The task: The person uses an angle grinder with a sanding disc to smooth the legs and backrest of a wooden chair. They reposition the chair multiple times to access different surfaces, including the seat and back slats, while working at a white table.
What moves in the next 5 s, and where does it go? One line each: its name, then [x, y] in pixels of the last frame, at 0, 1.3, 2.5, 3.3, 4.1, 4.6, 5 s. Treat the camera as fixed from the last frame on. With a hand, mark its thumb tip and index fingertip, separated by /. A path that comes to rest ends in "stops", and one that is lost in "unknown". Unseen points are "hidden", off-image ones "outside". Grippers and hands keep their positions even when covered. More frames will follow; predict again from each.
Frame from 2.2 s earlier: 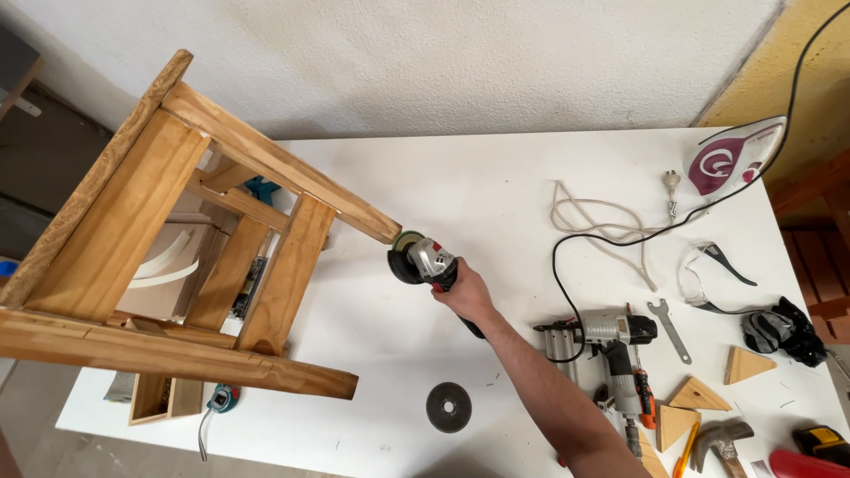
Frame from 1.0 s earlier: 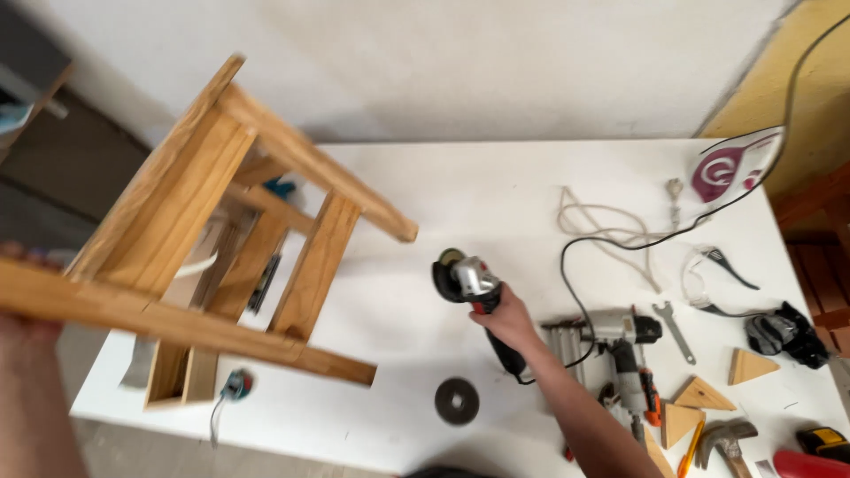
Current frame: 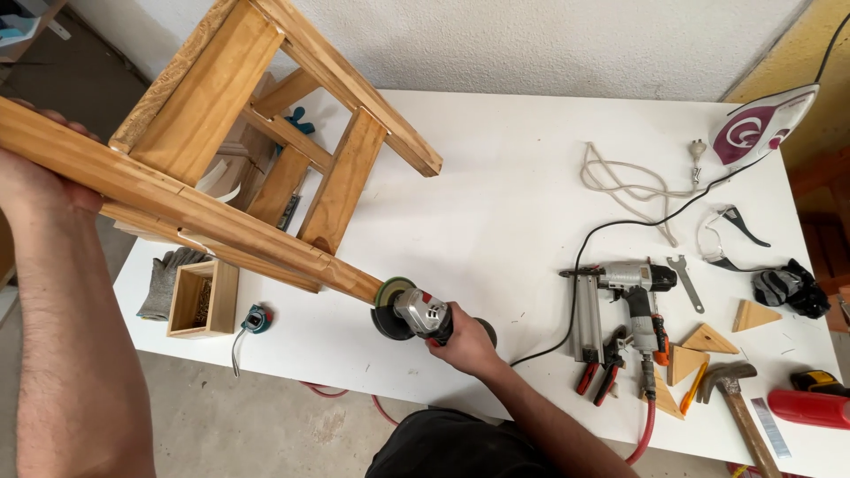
wooden chair: [219, 139] [223, 134] [218, 140] [238, 123] [383, 123] [390, 133] [390, 133]
angle grinder: [424, 316] [426, 335] [431, 344] [531, 334] [613, 373] [603, 372] [594, 383]
left hand: [2, 115]/[29, 111] [6, 121]/[30, 116] [16, 109]/[34, 118] [187, 110]/[172, 114] [552, 117]/[495, 156] [445, 188]/[428, 167] [250, 226]/[244, 217]
right hand: [431, 343]/[440, 315] [433, 358]/[440, 332] [436, 366]/[444, 336] [514, 359]/[541, 338] [591, 401]/[620, 374] [585, 401]/[610, 375] [575, 411]/[606, 380]

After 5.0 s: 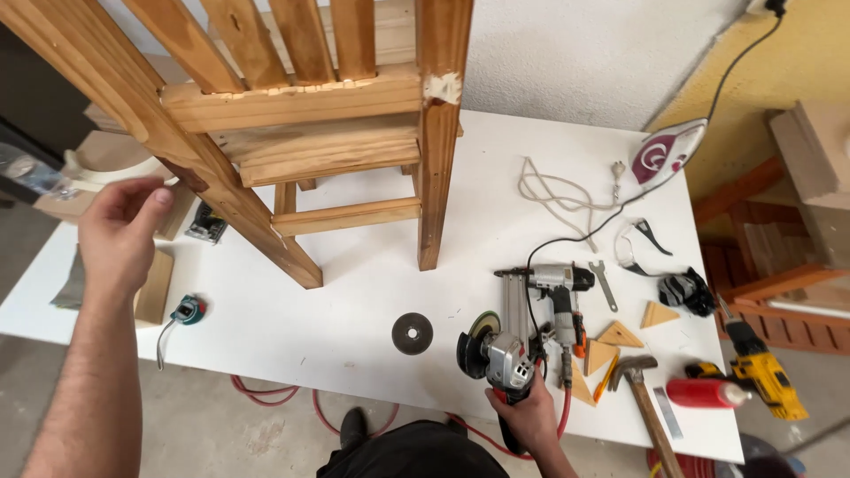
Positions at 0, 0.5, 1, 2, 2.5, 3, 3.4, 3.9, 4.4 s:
wooden chair: [305, 113] [292, 115] [270, 105] [359, 112] stops
angle grinder: [506, 368] [453, 360] [462, 357] [421, 304] stops
left hand: [163, 192]/[159, 184] [186, 137]/[209, 130] [284, 153]/[263, 147] [345, 201]/[314, 167] [348, 200]/[316, 167] [349, 201]/[318, 169] [349, 202]/[322, 172] stops
right hand: [487, 393]/[518, 366] [432, 382]/[468, 366] [440, 381]/[474, 360] [413, 333]/[430, 300] stops

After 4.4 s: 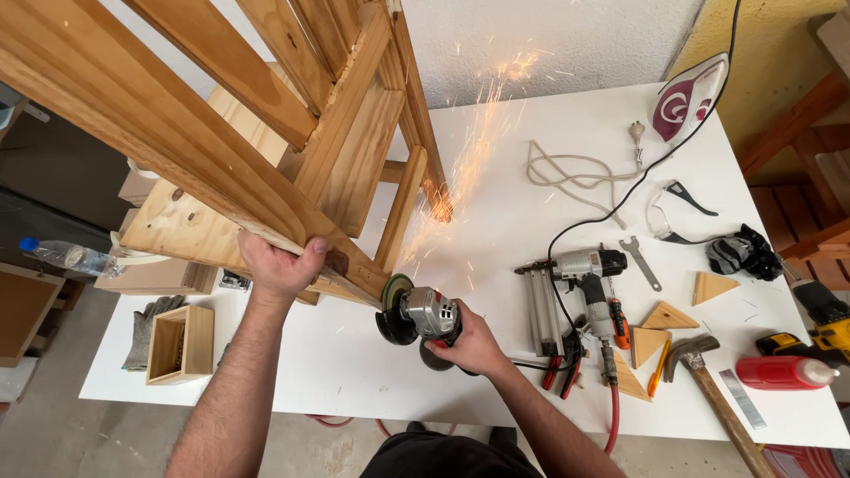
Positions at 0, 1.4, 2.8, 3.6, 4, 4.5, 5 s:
wooden chair: [299, 153] [299, 153] [297, 150] [301, 145] [269, 137] [202, 126] [150, 126]
angle grinder: [432, 316] [433, 323] [434, 322] [438, 326] [390, 312] [388, 330] [348, 320]
left hand: [327, 240]/[297, 216] [327, 239]/[292, 213] [323, 232]/[297, 218] [297, 219]/[282, 219] [206, 212]/[215, 208] [81, 167]/[117, 165] outside/[52, 137]
right hand: [429, 349]/[441, 311] [430, 355]/[442, 319] [429, 353]/[442, 318] [434, 359]/[447, 325] [391, 350]/[407, 308] [389, 364]/[403, 328] [350, 354]/[366, 320]

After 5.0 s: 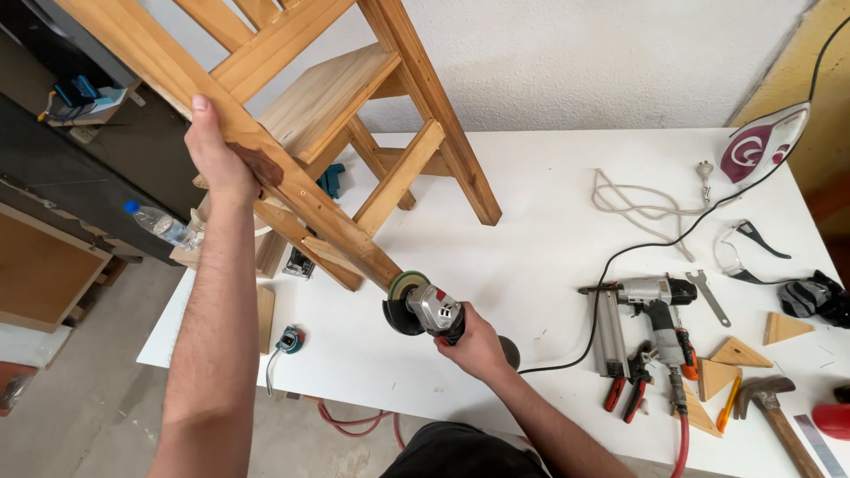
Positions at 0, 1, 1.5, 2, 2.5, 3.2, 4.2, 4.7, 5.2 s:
wooden chair: [312, 106] [314, 97] [298, 113] [292, 113] [290, 128] [304, 121] [401, 139] stops
angle grinder: [436, 312] [351, 220] [417, 306] [437, 316] [462, 344] [494, 344] [659, 364] [589, 307] [567, 232]
left hand: [201, 106]/[234, 105] [152, 99]/[230, 107] [118, 87]/[208, 95] [117, 90]/[171, 81] [138, 92]/[176, 84] [193, 89]/[208, 106] [515, 158]/[455, 146] [601, 367]/[571, 351] [577, 281]/[548, 273]
right hand: [437, 345]/[452, 315] [353, 265]/[377, 228] [423, 332]/[436, 307] [439, 343]/[451, 315] [471, 371]/[479, 347] [480, 370]/[509, 339] [647, 378]/[635, 359] [601, 334]/[586, 324] [725, 273]/[742, 263]

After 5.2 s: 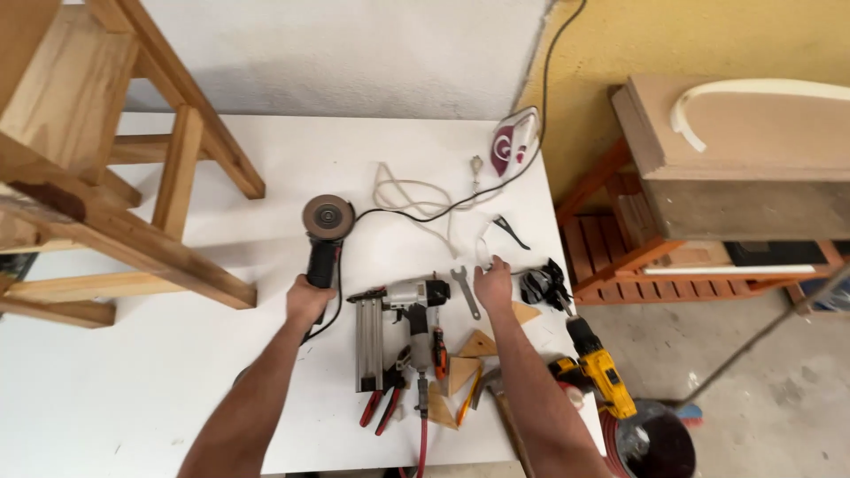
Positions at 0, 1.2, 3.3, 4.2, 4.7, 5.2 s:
wooden chair: [86, 153] [86, 153] [86, 153] [55, 153] [43, 176] [38, 171]
angle grinder: [324, 242] [322, 253] [322, 253] [320, 270] [318, 345] [280, 371]
clear safety glasses with black arms: [497, 243] [343, 416] hidden hidden hidden hidden
left hand: [336, 295]/[314, 285] [321, 374]/[323, 389] outside outside outside outside
right hand: [479, 268]/[495, 257] [373, 444]/[374, 453] [296, 349]/[306, 338] [298, 284]/[329, 279] [294, 353]/[327, 335] [288, 396]/[284, 362]

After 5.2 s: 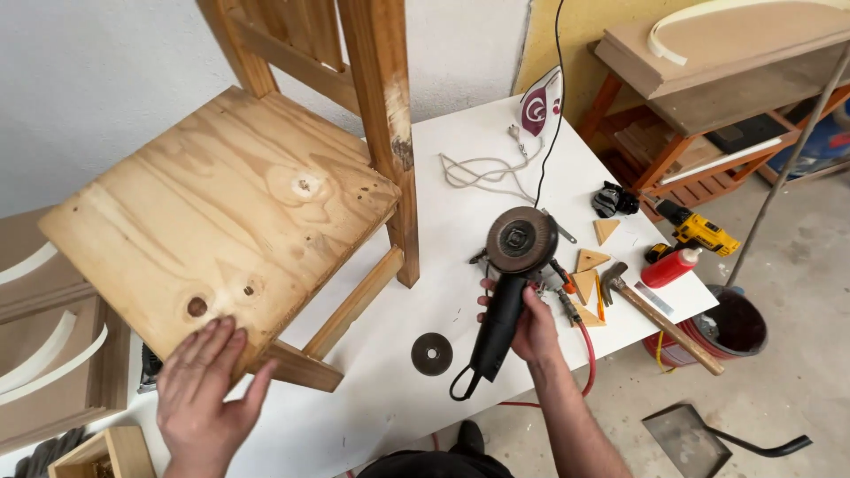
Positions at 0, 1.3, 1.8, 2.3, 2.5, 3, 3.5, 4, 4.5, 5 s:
wooden chair: [272, 193] [249, 175] [214, 165] [206, 165] [205, 163] [203, 162] [204, 158] [200, 158] stops
angle grinder: [509, 279] [413, 222] [390, 191] [385, 190] [384, 188] [381, 187] [391, 198] [383, 192] [380, 187] [374, 183]
left hand: [272, 356]/[241, 336] [204, 308]/[179, 297] [185, 295]/[158, 282] [175, 293]/[149, 279] [173, 292]/[144, 278] [169, 290]/[140, 276] [165, 285]/[136, 274] [160, 282]/[132, 270] [159, 281]/[130, 268] [148, 275]/[119, 262]
right hand: [526, 290]/[498, 280] [413, 261]/[439, 227] [385, 228]/[416, 196] [379, 224]/[408, 194] [379, 223]/[406, 195] [379, 223]/[404, 192] [389, 233]/[411, 203] [376, 223]/[404, 193] [376, 220]/[403, 188] [373, 216]/[399, 185]

